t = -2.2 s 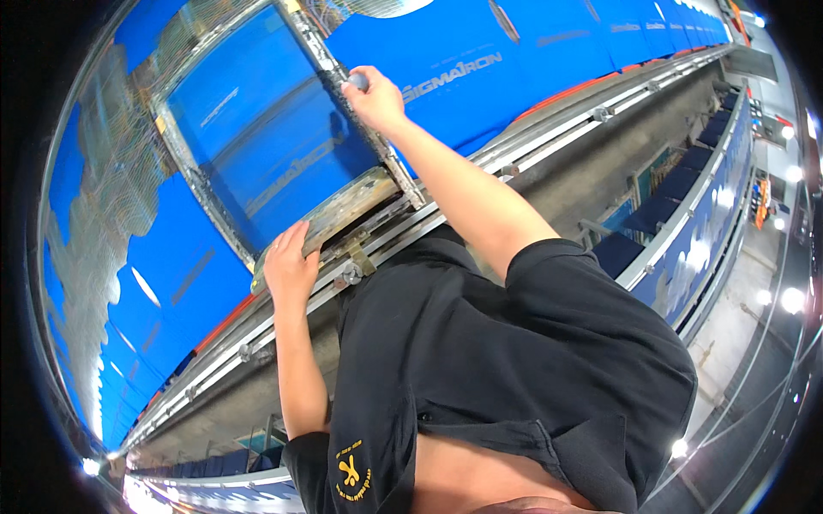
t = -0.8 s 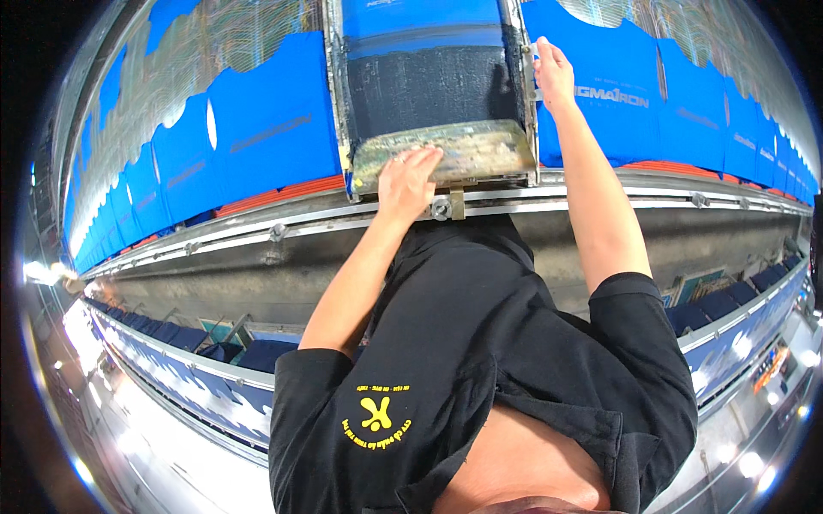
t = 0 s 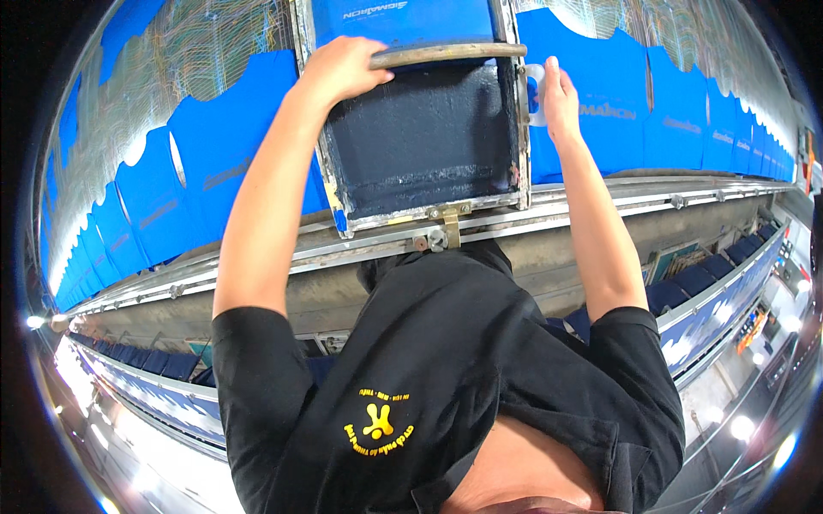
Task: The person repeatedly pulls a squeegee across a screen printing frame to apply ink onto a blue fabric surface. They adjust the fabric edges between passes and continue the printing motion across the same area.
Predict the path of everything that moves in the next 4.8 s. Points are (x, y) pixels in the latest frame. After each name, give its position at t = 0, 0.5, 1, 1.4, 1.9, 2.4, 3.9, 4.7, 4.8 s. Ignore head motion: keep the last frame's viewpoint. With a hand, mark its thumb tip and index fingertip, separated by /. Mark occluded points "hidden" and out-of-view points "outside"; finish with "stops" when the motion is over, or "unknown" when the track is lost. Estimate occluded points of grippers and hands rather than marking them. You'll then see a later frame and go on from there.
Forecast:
wooden squeegee: (418, 54) (405, 64) (433, 178) (423, 123) (414, 51) (432, 167) (429, 144) (420, 201) (385, 202)
metal screen printing frame with mesh: (411, 71) (408, 71) (408, 71) (408, 71) (408, 71) (408, 71) (408, 71) (391, 77) (350, 85)
left hand: (385, 73)/(375, 53) (372, 91)/(341, 75) (390, 211)/(370, 186) (382, 151)/(350, 143) (370, 72)/(334, 67) (391, 189)/(361, 176) (390, 171)/(358, 160) (399, 214)/(407, 189) (369, 218)/(375, 192)
right hand: (542, 58)/(542, 63) (464, 65)/(482, 50) (494, 177)/(496, 165) (486, 124)/(504, 113) (463, 53)/(486, 45) (486, 162)/(495, 149) (486, 148)/(495, 134) (514, 38)/(521, 31) (483, 37)/(492, 28)

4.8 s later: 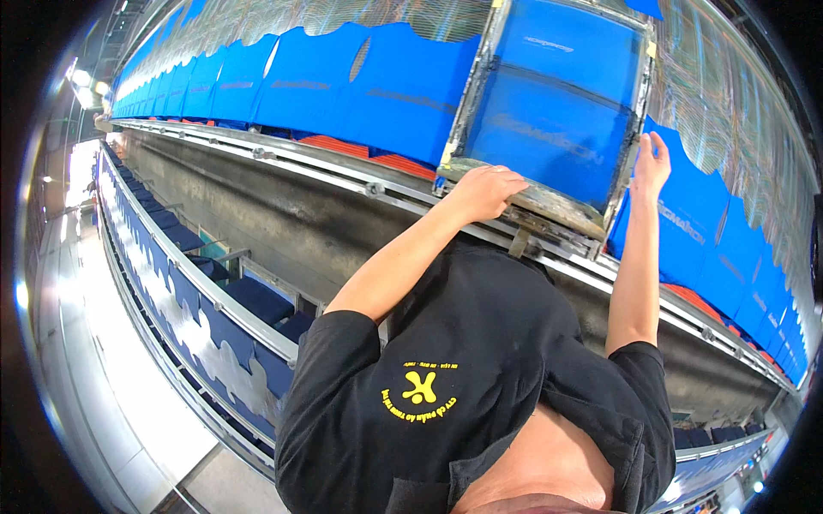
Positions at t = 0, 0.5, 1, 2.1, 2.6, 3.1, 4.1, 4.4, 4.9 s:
wooden squeegee: (525, 197) (396, 152) (431, 73) (397, 150) (410, 135) (402, 79) (439, 54) (440, 57) (433, 75)
metal screen printing frame with mesh: (556, 103) (431, 62) (440, 67) (436, 70) (434, 80) (437, 67) (440, 70) (424, 60) (424, 60)
left hand: (504, 200)/(522, 185) (379, 157)/(397, 144) (412, 82)/(429, 71) (391, 161)/(393, 144) (408, 146)/(403, 130) (396, 89)/(396, 69) (431, 58)/(431, 49) (401, 58)/(392, 49) (397, 78)/(387, 67)
right hand: (643, 132)/(649, 131) (529, 95)/(534, 96) (527, 93)/(529, 96) (524, 83)/(524, 86) (525, 88)/(531, 92) (542, 91)/(535, 91) (529, 94)/(527, 96) (486, 64)/(513, 52) (467, 90)/(487, 85)

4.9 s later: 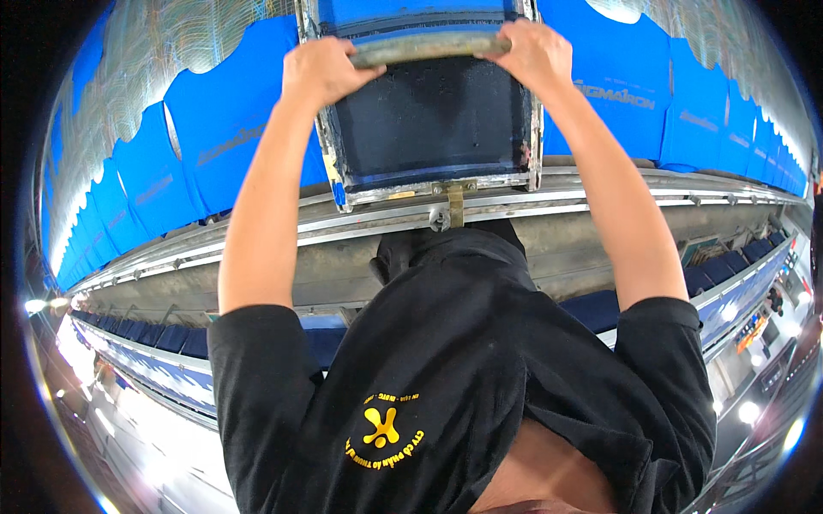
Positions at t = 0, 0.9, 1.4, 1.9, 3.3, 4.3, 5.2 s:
wooden squeegee: (427, 49) (423, 21) (425, 52) (436, 148) (440, 147) (255, 202) (233, 140)
metal screen printing frame with mesh: (422, 41) (422, 41) (422, 41) (422, 41) (422, 41) (221, 100) (243, 85)
left hand: (381, 73)/(348, 62) (378, 46)/(334, 44) (385, 80)/(351, 65) (390, 174)/(365, 153) (390, 176)/(371, 147) (249, 215)/(249, 191) (224, 160)/(230, 136)
right hand: (483, 55)/(504, 41) (484, 30)/(515, 25) (482, 59)/(507, 48) (493, 150)/(507, 139) (516, 115)/(523, 108) (345, 54)/(354, 39) (333, 59)/(346, 47)

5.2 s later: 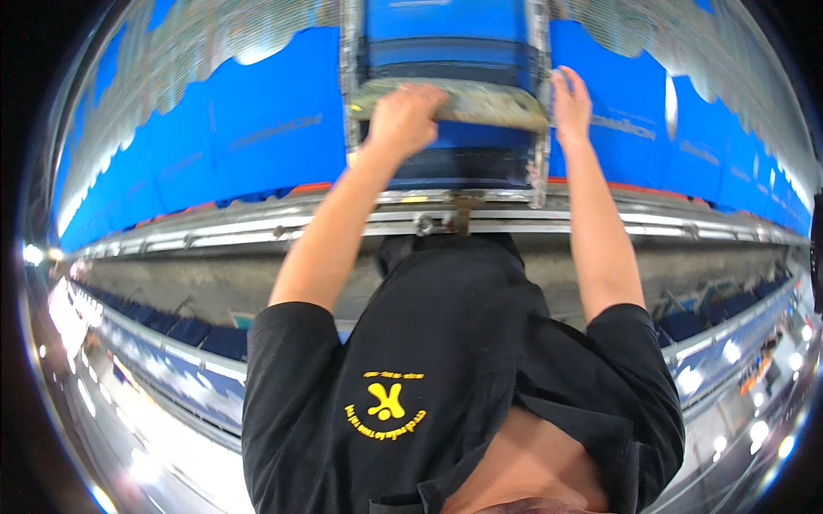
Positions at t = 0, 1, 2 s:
wooden squeegee: (449, 103) (462, 49) (452, 159)
left hand: (426, 119)/(443, 97) (426, 60)/(422, 42) (396, 181)/(385, 158)
right hand: (554, 75)/(556, 69) (560, 71)/(569, 68) (516, 169)/(519, 157)

